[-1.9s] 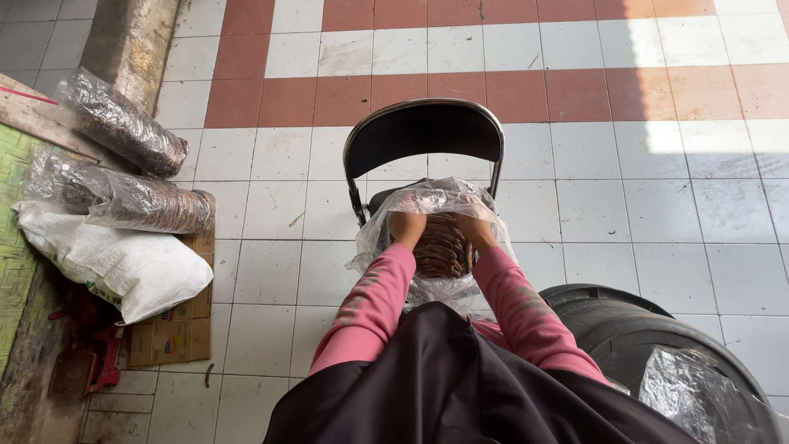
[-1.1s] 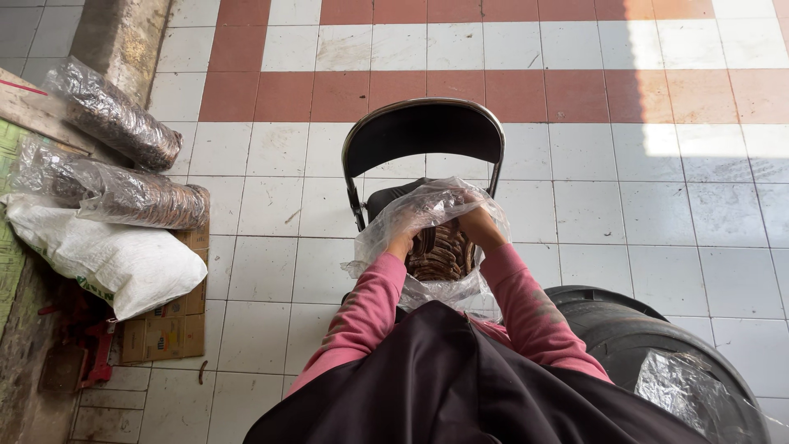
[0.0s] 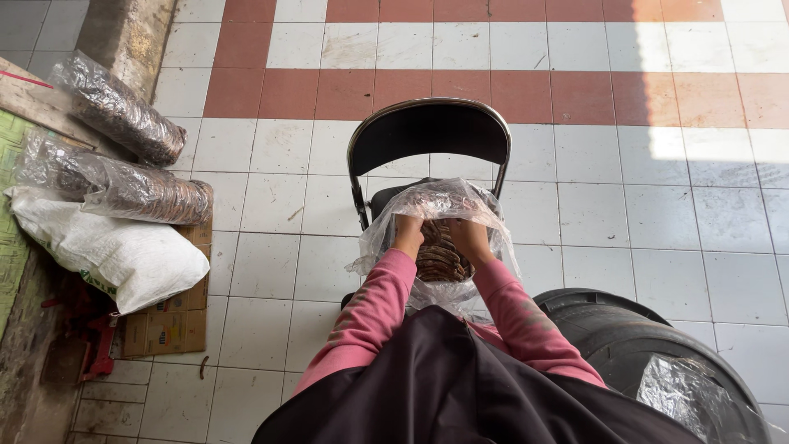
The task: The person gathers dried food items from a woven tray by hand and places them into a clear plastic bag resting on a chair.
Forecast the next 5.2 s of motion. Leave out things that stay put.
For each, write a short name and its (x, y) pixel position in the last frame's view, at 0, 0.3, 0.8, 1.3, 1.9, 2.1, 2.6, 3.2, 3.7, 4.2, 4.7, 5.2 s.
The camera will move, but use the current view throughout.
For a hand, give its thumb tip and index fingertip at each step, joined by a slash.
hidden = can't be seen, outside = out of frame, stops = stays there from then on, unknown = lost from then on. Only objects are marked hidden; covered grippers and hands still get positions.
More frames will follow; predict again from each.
clear plastic bag of dried food: (439, 247) (439, 246) (440, 247) (438, 244) (439, 240) (439, 239) (437, 242) (443, 243) (439, 238) (423, 226) (425, 198) (425, 198)
handful of brown dried food strips: (425, 229) (425, 229) (426, 231) (426, 223) (429, 226) (426, 227) (425, 225) (422, 223) (420, 219) (411, 222) (439, 219) (443, 204)
left hand: (421, 190)/(419, 187) (424, 191)/(415, 190) (429, 201)/(424, 198) (430, 193)/(425, 191) (439, 206)/(436, 203) (433, 209)/(426, 205) (426, 202)/(418, 198) (426, 207)/(420, 201) (421, 193)/(424, 196) (412, 196)/(406, 188) (444, 192)/(445, 189) (451, 203)/(442, 200)
right hand: (449, 216)/(451, 209) (449, 213)/(452, 209) (443, 217)/(444, 213) (457, 197)/(455, 201) (448, 196)/(449, 195) (452, 201)/(451, 199) (435, 211)/(433, 213) (447, 200)/(444, 202) (457, 196)/(451, 200) (455, 189)/(453, 183) (447, 201)/(442, 199) (444, 212)/(448, 200)

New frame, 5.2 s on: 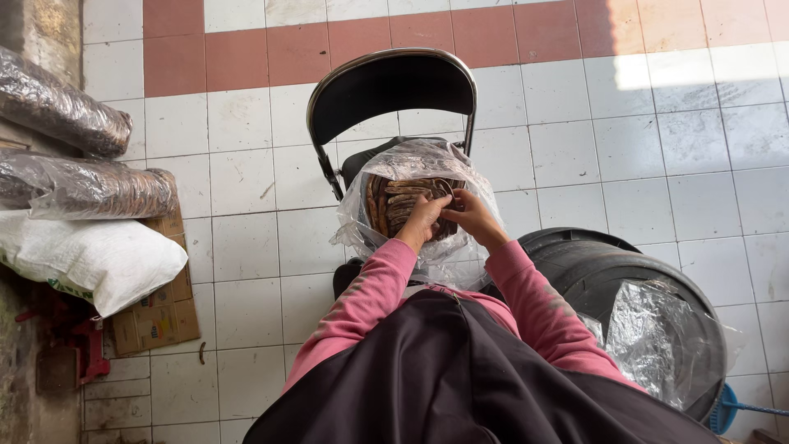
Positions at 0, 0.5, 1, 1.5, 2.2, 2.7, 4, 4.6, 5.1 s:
handful of brown dried food strips: (440, 200) (437, 201) (445, 212) (464, 272) (449, 209) (434, 201) (445, 205) stops
left hand: (447, 196)/(438, 192) (451, 202)/(438, 192) (448, 223)/(440, 210) (464, 292)/(469, 274) (453, 211)/(449, 192) (441, 195)/(444, 188) (452, 203)/(445, 189) (453, 200)/(451, 189) (448, 198)/(437, 180)
right hand: (443, 212)/(445, 196) (453, 186)/(446, 180) (473, 196)/(475, 180) (466, 237)/(458, 231) (457, 211)/(456, 198) (469, 200)/(472, 199) (450, 211)/(455, 191) (460, 203)/(458, 194) (468, 214)/(474, 215)

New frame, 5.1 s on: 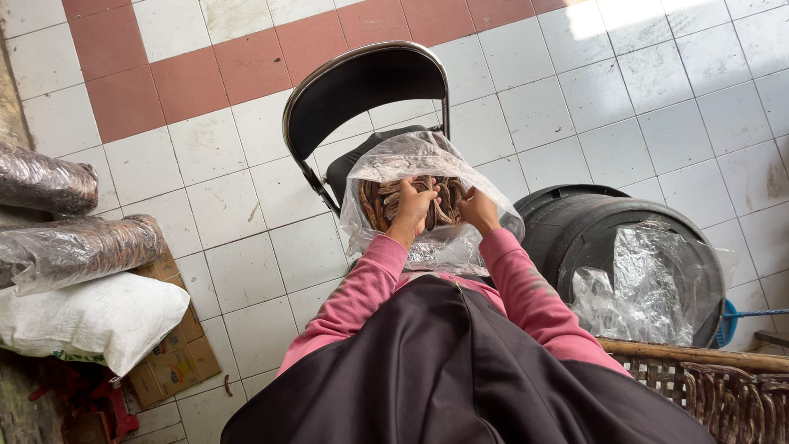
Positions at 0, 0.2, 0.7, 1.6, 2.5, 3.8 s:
left hand: (436, 191)/(421, 175) (435, 189)/(418, 177) (438, 185)/(427, 176) (420, 188)/(410, 179) (424, 199)/(410, 184) (447, 270)/(431, 249)
right hand: (458, 202)/(464, 201) (453, 215)/(463, 211) (451, 187)/(447, 178) (466, 192)/(467, 190) (439, 208)/(437, 197) (450, 214)/(444, 211)

